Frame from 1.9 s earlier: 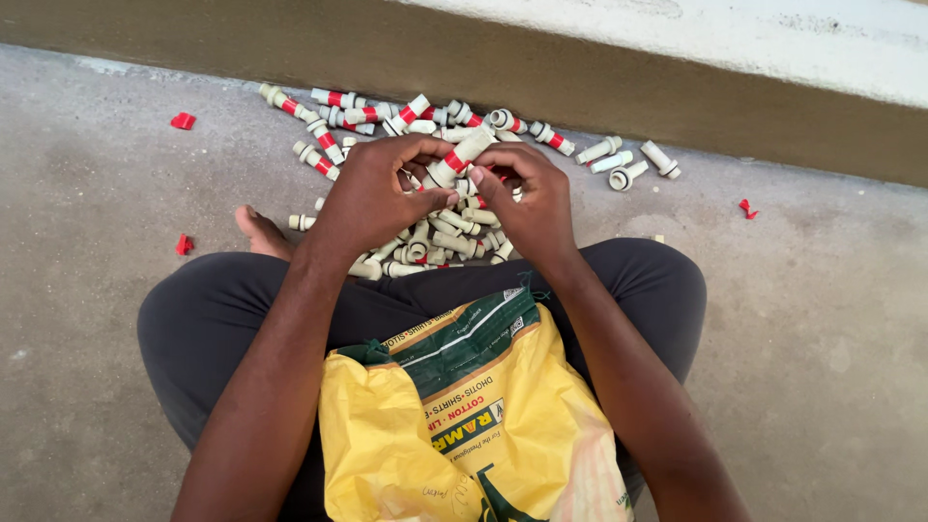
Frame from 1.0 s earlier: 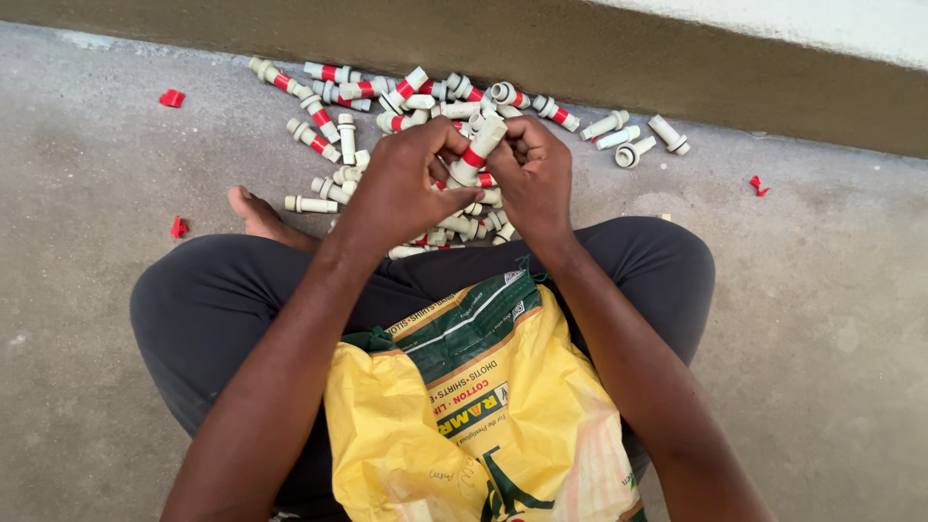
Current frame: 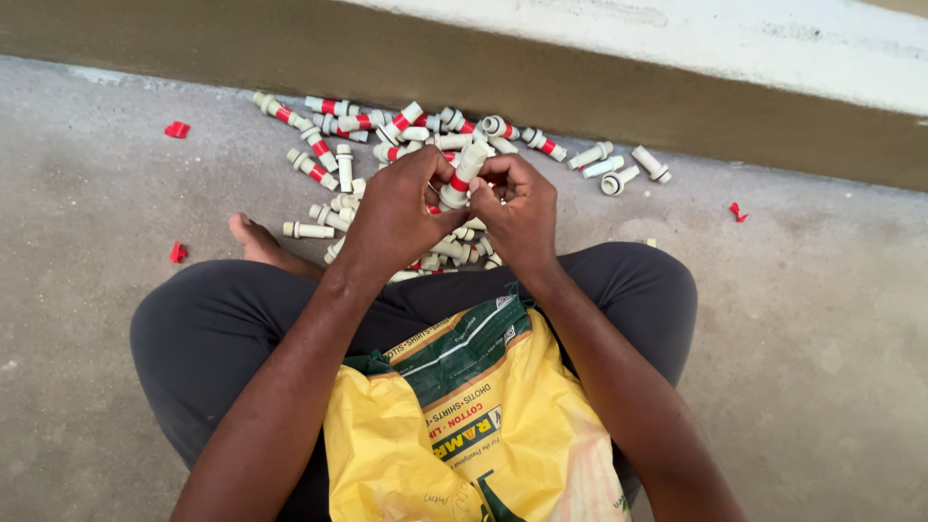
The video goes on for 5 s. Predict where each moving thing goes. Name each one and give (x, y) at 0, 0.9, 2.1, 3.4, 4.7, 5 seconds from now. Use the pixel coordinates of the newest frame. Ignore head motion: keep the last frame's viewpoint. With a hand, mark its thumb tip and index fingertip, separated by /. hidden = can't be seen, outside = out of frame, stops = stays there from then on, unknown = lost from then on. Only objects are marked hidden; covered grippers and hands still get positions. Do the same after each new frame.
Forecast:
white plastic pipe fitting: (464, 174) (453, 173) (445, 167) (459, 168) (456, 170) (461, 179)
strip of red tape: (460, 183) (450, 179) (443, 171) (459, 168) (454, 173) (460, 181)
left hand: (472, 214)/(444, 181) (460, 207)/(434, 177) (456, 207)/(431, 175) (463, 204)/(445, 169) (453, 212)/(438, 180) (459, 214)/(446, 184)

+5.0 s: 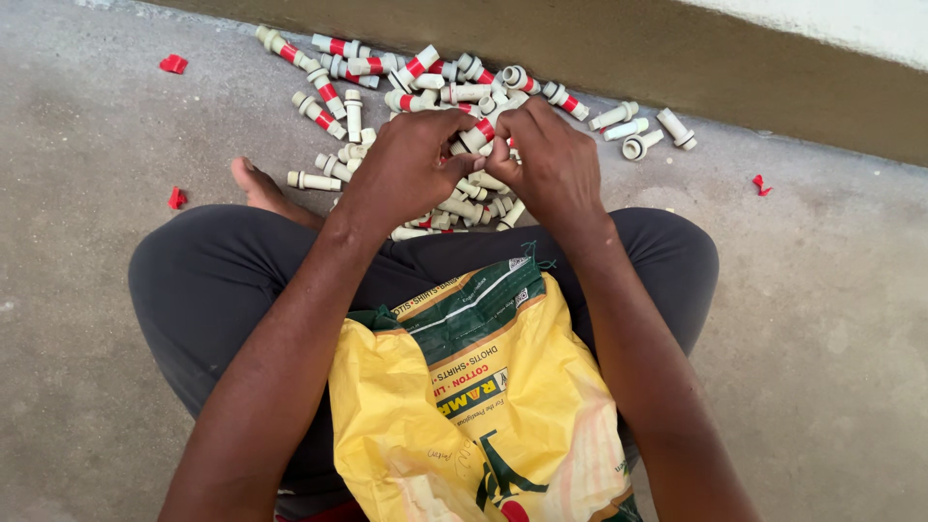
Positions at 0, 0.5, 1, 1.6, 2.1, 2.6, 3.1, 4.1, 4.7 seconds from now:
right hand: (499, 138)/(510, 129) (518, 132)/(520, 112) (493, 140)/(499, 132) (483, 146)/(497, 130) (487, 144)/(497, 134) stops

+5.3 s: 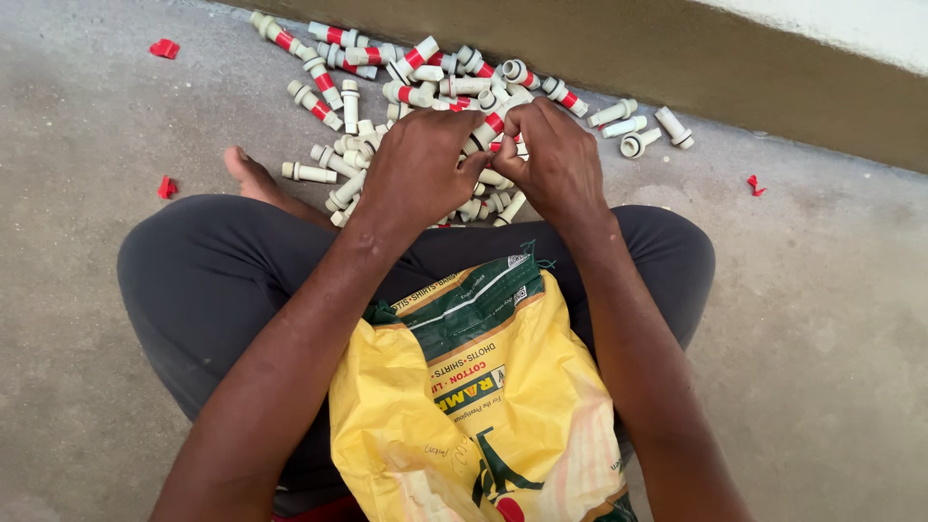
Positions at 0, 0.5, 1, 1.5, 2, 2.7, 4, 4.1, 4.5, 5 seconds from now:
white plastic pipe fitting: (496, 122) (475, 87) (485, 105) (491, 118) (494, 127) (497, 113) (491, 100) (489, 99) (492, 107) (480, 143)
strip of red tape: (494, 123) (473, 88) (489, 102) (493, 115) (501, 122) (514, 126) (506, 107) (508, 110) (497, 99) (492, 133)
left hand: (485, 160)/(478, 123) (476, 128)/(457, 87) (482, 144)/(472, 100) (482, 153)/(476, 113) (491, 155)/(487, 116) (490, 128)/(493, 130) (480, 114)/(493, 101) (480, 116)/(492, 102) (482, 111)/(488, 121) (471, 153)/(479, 146)
right hand: (506, 137)/(517, 129) (530, 125)/(537, 116) (503, 127)/(509, 107) (502, 131)/(512, 126) (513, 138)/(523, 127) (527, 142)/(536, 131) (517, 118)/(498, 122) (514, 121)/(504, 119) (514, 121)/(503, 122) (526, 133)/(517, 111)

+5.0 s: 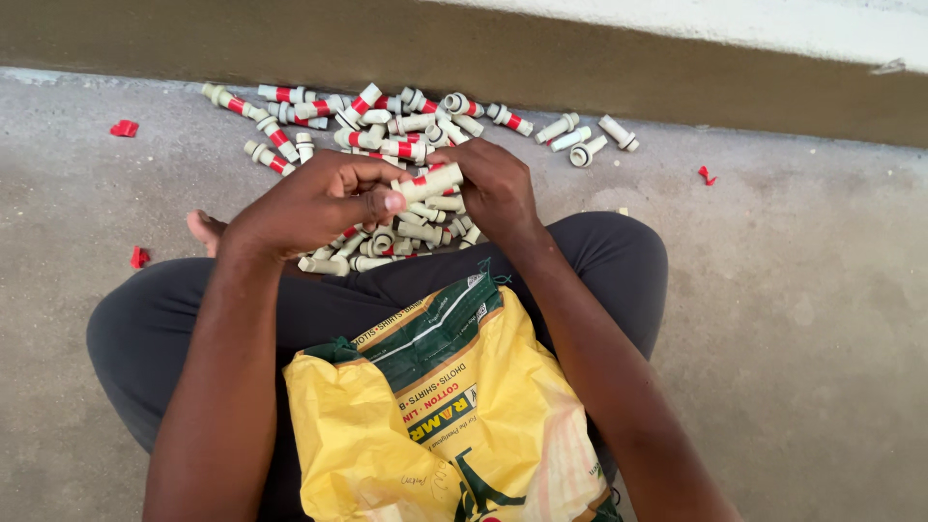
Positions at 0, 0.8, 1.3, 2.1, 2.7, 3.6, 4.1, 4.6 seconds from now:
white plastic pipe fitting: (428, 184) (430, 219) (527, 197) (666, 166) (666, 166) (666, 166) (666, 166) (648, 166)
strip of red tape: (420, 180) hidden hidden (429, 183) (316, 146) (124, 83) hidden hidden
cream plastic pipe fitting: (624, 212) (624, 212) (624, 212) (624, 212) (624, 212) (595, 209) (594, 146) (594, 146)
left hand: (401, 202)/(412, 193) (411, 240)/(404, 212) (524, 165)/(529, 138) (408, 188)/(407, 179) (366, 170)/(375, 176) (184, 112)/(170, 93) unknown
right hand: (455, 172)/(439, 156) (519, 143)/(498, 122) (542, 133)/(522, 132) (412, 166)/(424, 148) (406, 182)/(398, 155) (593, 218)/(602, 196) (602, 137)/(609, 116) (639, 177)/(662, 146)

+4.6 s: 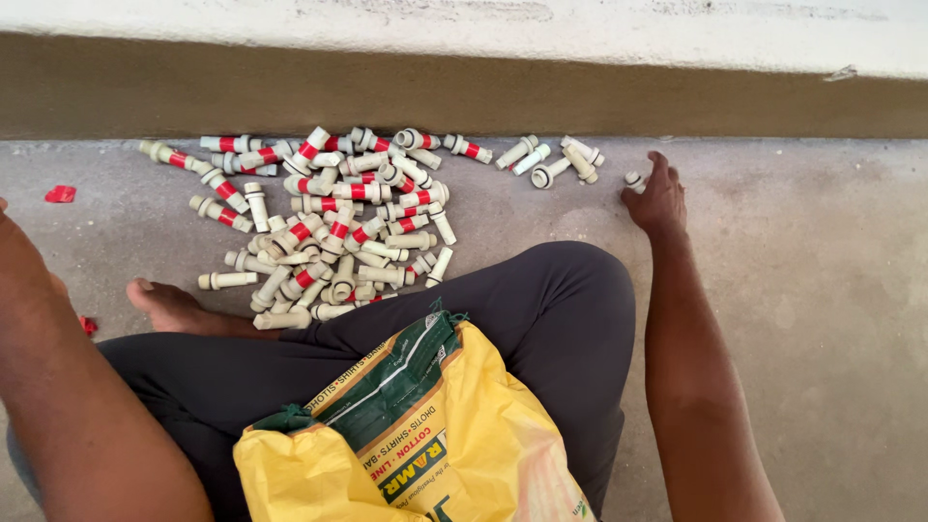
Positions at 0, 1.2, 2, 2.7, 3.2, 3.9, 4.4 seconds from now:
white plastic pipe fitting: (638, 184) (557, 162) stops
left hand: outside/(3, 166) outside outside (190, 184)/(160, 163) (183, 192)/(149, 163) (230, 178)/(201, 144) (278, 181)/(259, 148)
right hand: (630, 195)/(651, 162) (462, 188)/(463, 162) (451, 205)/(448, 178) stops

